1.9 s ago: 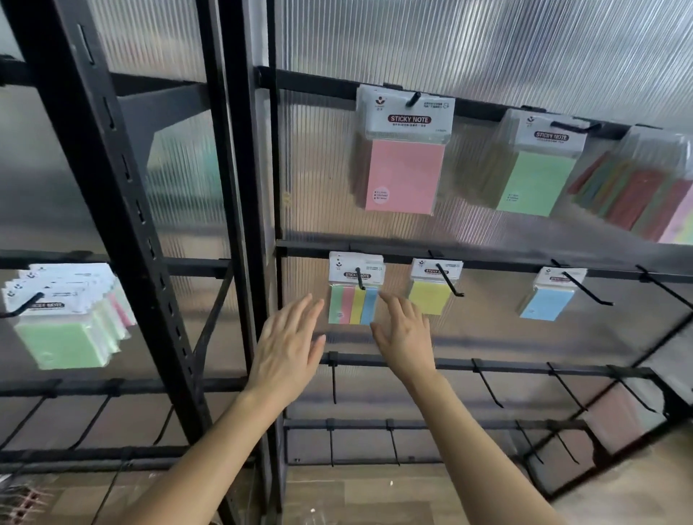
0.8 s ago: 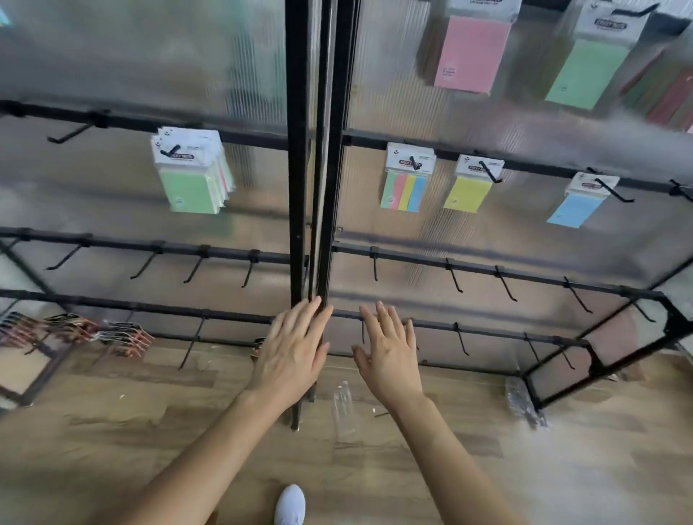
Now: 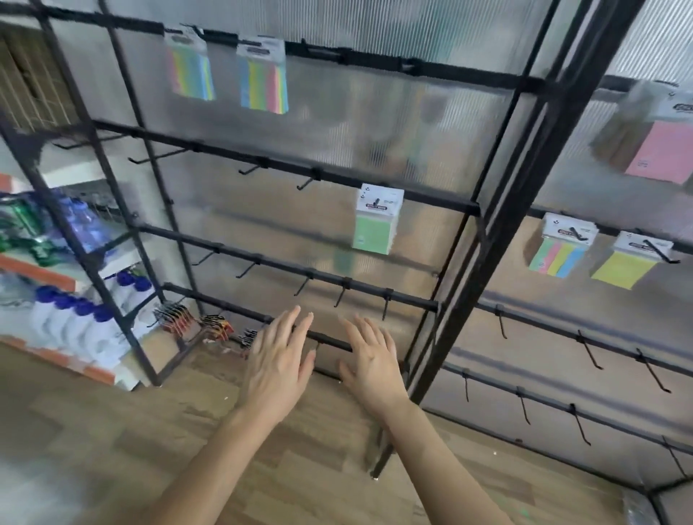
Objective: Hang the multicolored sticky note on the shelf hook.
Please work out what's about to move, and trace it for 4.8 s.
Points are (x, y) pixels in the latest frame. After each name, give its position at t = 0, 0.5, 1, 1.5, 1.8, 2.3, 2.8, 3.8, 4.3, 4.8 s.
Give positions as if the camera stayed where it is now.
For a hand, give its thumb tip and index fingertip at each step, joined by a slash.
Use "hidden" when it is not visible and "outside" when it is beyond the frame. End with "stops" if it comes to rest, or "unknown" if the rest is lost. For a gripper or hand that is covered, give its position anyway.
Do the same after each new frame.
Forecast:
multicolored sticky note pack (pink, yellow, green, blue): (189, 65) (189, 65) (189, 65) (189, 65) (193, 67) (196, 69) (194, 69) (149, 68) (121, 54) (172, 150)
multicolored sticky note pack (blue, yellow, green, pink): (262, 76) (262, 76) (262, 76) (262, 76) (266, 79) (266, 80) (268, 80) (236, 85) (218, 74) (259, 195)
left hand: (310, 347)/(305, 323) (165, 237)/(167, 220) (171, 143)/(165, 117) (163, 73)/(162, 55) (166, 40)/(173, 19) (174, 29)/(176, 25) (179, 27)/(177, 29) (121, 19)/(126, 19) outside (151, 101)/(152, 104)
right hand: (342, 351)/(341, 307) (205, 235)/(204, 196) (230, 149)/(234, 120) (260, 80)/(272, 50) (267, 56)/(273, 41) (264, 42)/(273, 43) (268, 38)/(276, 44) (240, 43)/(239, 39) (220, 22)/(221, 26) (274, 156)/(272, 156)

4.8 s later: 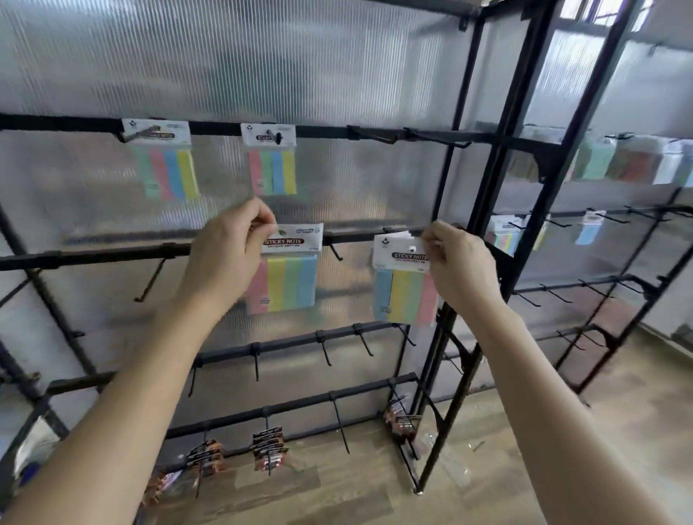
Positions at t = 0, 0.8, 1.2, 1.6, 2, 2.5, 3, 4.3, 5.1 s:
multicolored sticky note pack (pink, yellow, green, blue): (285, 268) (492, 327) (539, 300) (574, 290) (568, 268) (539, 242) (530, 239) (522, 220) hidden
multicolored sticky note pack (blue, yellow, green, pink): (406, 280) (536, 338) (572, 312) (589, 295) (598, 282) (572, 260) (549, 256) (514, 247) (500, 242)
left hand: (272, 223)/(272, 226) (488, 299)/(488, 302) (534, 277)/(533, 280) (562, 269)/(568, 271) (557, 251)/(560, 254) (531, 228)/(533, 231) (520, 227)/(522, 227) (516, 233)/(500, 223) (516, 233)/(500, 223)
right hand: (437, 242)/(424, 242) (561, 317)/(558, 318) (600, 298)/(594, 297) (613, 279)/(609, 279) (623, 264)/(618, 267) (593, 242)/(590, 247) (565, 237)/(565, 240) (529, 225)/(530, 230) (515, 220)/(517, 220)

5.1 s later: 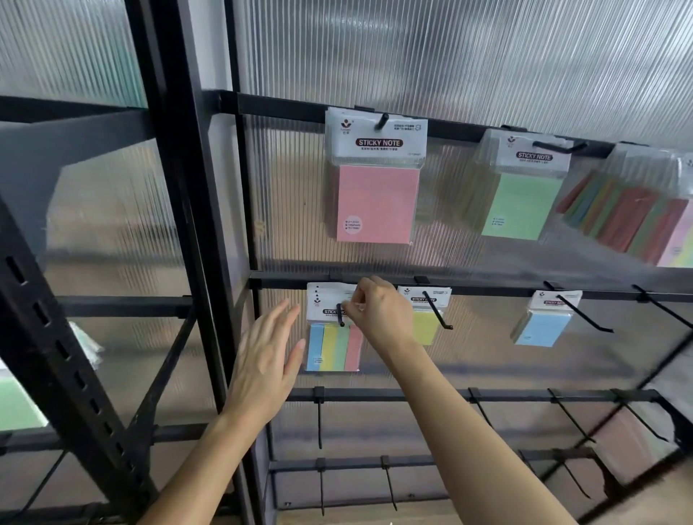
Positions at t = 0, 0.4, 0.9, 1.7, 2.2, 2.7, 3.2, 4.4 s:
left hand: (303, 335)/(297, 304) (315, 358)/(306, 328) (309, 495)/(307, 430) outside unknown
right hand: (348, 297)/(358, 297) (360, 344)/(368, 311) (359, 478)/(367, 409) outside outside outside outside outside

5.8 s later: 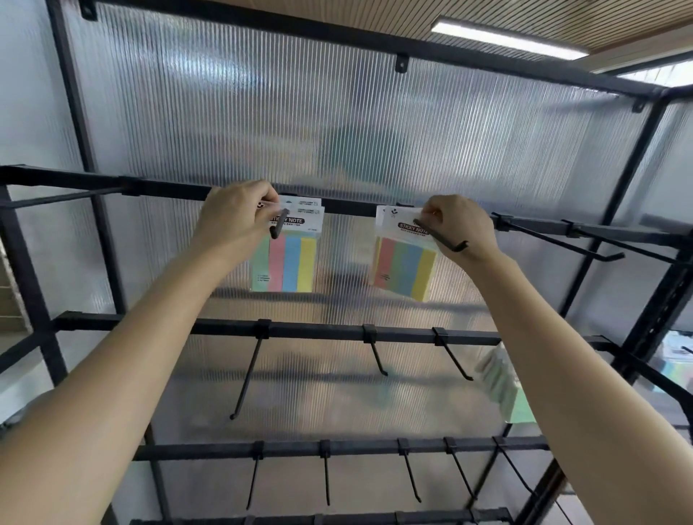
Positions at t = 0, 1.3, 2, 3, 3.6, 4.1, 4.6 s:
multicolored sticky note pack (green, pink, blue, yellow): (286, 248) (371, 375) outside outside outside outside outside
multicolored sticky note pack (pink, green, blue, yellow): (405, 253) (495, 369) outside outside outside outside outside
left hand: (280, 198)/(274, 201) (373, 305)/(371, 313) outside outside outside outside outside
right hand: (423, 209)/(425, 216) (555, 320)/(537, 326) outside outside outside outside outside

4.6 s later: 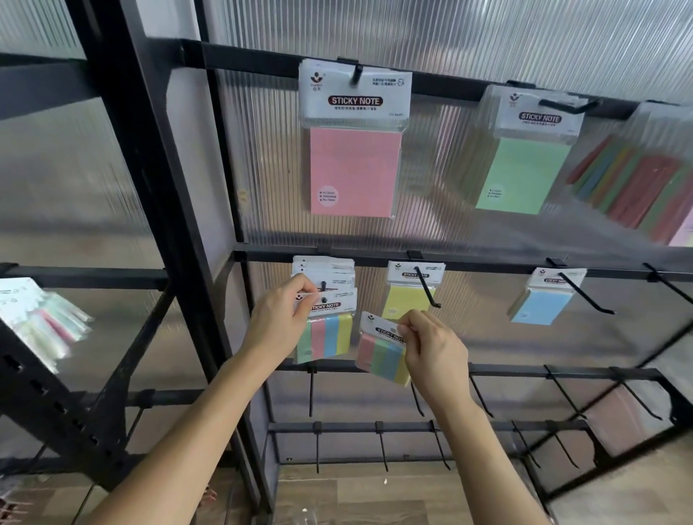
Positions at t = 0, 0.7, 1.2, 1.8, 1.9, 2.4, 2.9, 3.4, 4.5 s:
multicolored sticky note pack (pink, green, blue, yellow): (384, 349) (363, 343) (321, 324) (322, 321) (322, 321) (322, 321) (322, 321) (322, 321) hidden
left hand: (317, 291)/(312, 295) (292, 285)/(287, 262) (266, 297)/(266, 274) (276, 314)/(276, 289) (281, 325)/(280, 297) (280, 405)/(278, 360) outside/(226, 524) outside outside
right hand: (407, 325)/(403, 335) (383, 308)/(382, 319) (337, 290)/(335, 300) (341, 298)/(349, 269) (339, 314)/(351, 277) (336, 405)/(350, 346) outside/(317, 492) outside outside

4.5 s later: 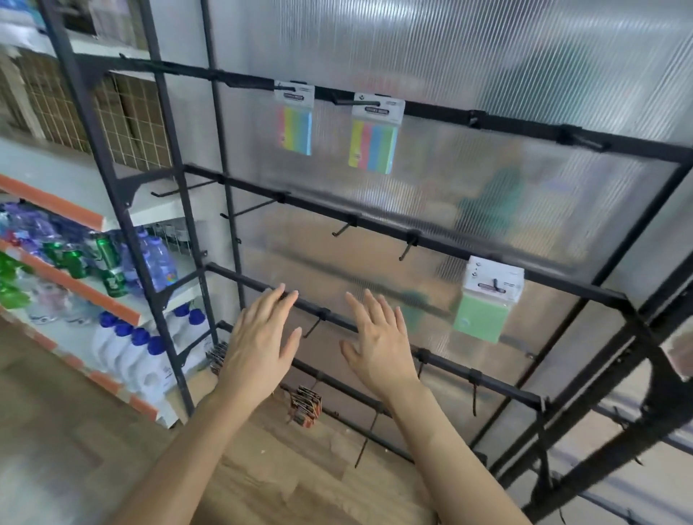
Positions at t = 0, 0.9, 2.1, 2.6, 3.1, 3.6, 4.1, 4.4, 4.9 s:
multicolored sticky note pack (pink, yellow, green, blue): (293, 118) (293, 118) (302, 122) (296, 122) (269, 128) (242, 118) (285, 200) (373, 297) (523, 406)
multicolored sticky note pack (yellow, pink, blue, green): (374, 134) (374, 134) (379, 138) (372, 137) (360, 149) (340, 131) (358, 234) (435, 364) (600, 488)
left hand: (302, 324)/(292, 294) (276, 124)/(271, 99) (292, 82)/(289, 84) (285, 80)/(283, 88) (249, 80)/(253, 86) (215, 58)/(220, 65) (266, 135)/(266, 143) (362, 242)/(357, 249) (526, 353)/(518, 356)
right hand: (343, 330)/(349, 282) (368, 146)/(387, 107) (385, 100)/(394, 103) (379, 92)/(388, 102) (378, 104)/(370, 103) (353, 75)/(353, 81) (382, 182)/(385, 192) (495, 351)/(477, 348) outside/(686, 511)

